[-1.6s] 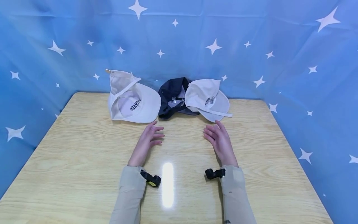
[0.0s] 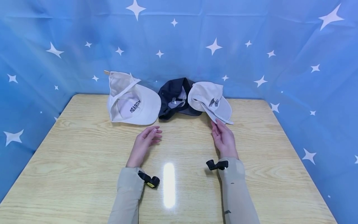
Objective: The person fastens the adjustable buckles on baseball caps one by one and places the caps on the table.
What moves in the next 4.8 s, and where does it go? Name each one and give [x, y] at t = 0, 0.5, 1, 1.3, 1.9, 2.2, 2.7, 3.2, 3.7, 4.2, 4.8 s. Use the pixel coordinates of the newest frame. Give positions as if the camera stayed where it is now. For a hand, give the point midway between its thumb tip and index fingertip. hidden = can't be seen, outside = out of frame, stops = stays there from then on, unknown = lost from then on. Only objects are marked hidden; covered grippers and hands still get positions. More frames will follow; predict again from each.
white COLORADO baseball cap: [210, 101] [217, 102] [205, 102] [188, 108] [177, 119] [177, 121] [177, 120] [176, 124] [181, 131] [187, 133] [186, 135]
right hand: [222, 120] [220, 122] [210, 127] [202, 133] [198, 140] [197, 140] [202, 134] [211, 122] [211, 122] [216, 124] [214, 121]

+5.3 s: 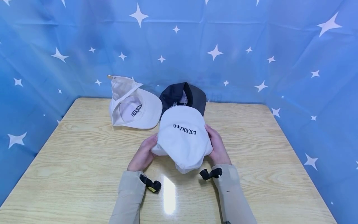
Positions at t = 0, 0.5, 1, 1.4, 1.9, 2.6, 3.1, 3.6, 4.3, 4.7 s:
white COLORADO baseball cap: [182, 138] [178, 136] [171, 131] [175, 131] [178, 131] [178, 131] [179, 131] [182, 132] [179, 130] [180, 130]
left hand: [165, 136] [162, 130] [154, 127] [158, 127] [156, 127] [160, 128] stops
right hand: [207, 125] [207, 128] [196, 134] [198, 129] [204, 126] [204, 126] [200, 133] [204, 130] [201, 128] [198, 137]

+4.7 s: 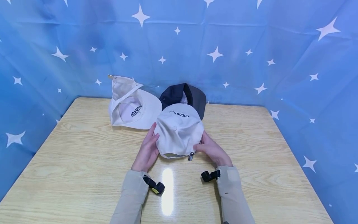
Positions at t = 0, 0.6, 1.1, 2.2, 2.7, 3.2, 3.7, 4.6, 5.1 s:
white COLORADO baseball cap: [180, 131] [180, 130] [181, 128] [179, 128] [178, 128] stops
left hand: [161, 129] [164, 130] [183, 144] [188, 151] [186, 150] [182, 145] [174, 139] [173, 141] [184, 146]
right hand: [198, 138] [200, 136] [197, 137] [191, 141] [190, 146] [190, 143] [195, 139] [196, 139] [195, 136]

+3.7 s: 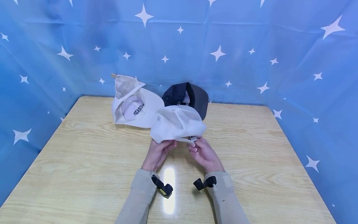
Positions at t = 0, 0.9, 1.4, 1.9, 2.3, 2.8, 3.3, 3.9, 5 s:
white COLORADO baseball cap: [177, 124] [178, 123] [179, 125] [178, 126] [178, 126] [179, 120] [180, 106] [176, 102] [180, 103]
left hand: [176, 138] [175, 139] [186, 145] [193, 141] [190, 138] [188, 132] [189, 119] [190, 117] [188, 115]
right hand: [197, 138] [198, 137] [197, 135] [195, 136] [194, 135] [197, 129] [196, 118] [195, 115] [199, 115]

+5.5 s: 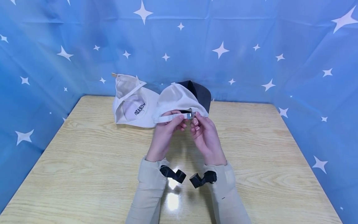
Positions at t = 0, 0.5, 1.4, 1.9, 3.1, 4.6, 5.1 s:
white COLORADO baseball cap: [179, 103] [179, 104] [179, 104] [177, 104] [179, 116] [179, 128] [177, 128]
left hand: [188, 116] [189, 116] [189, 117] [188, 117] [189, 127] [185, 140] [184, 139]
right hand: [201, 114] [200, 116] [200, 117] [198, 117] [198, 126] [196, 139] [195, 139]

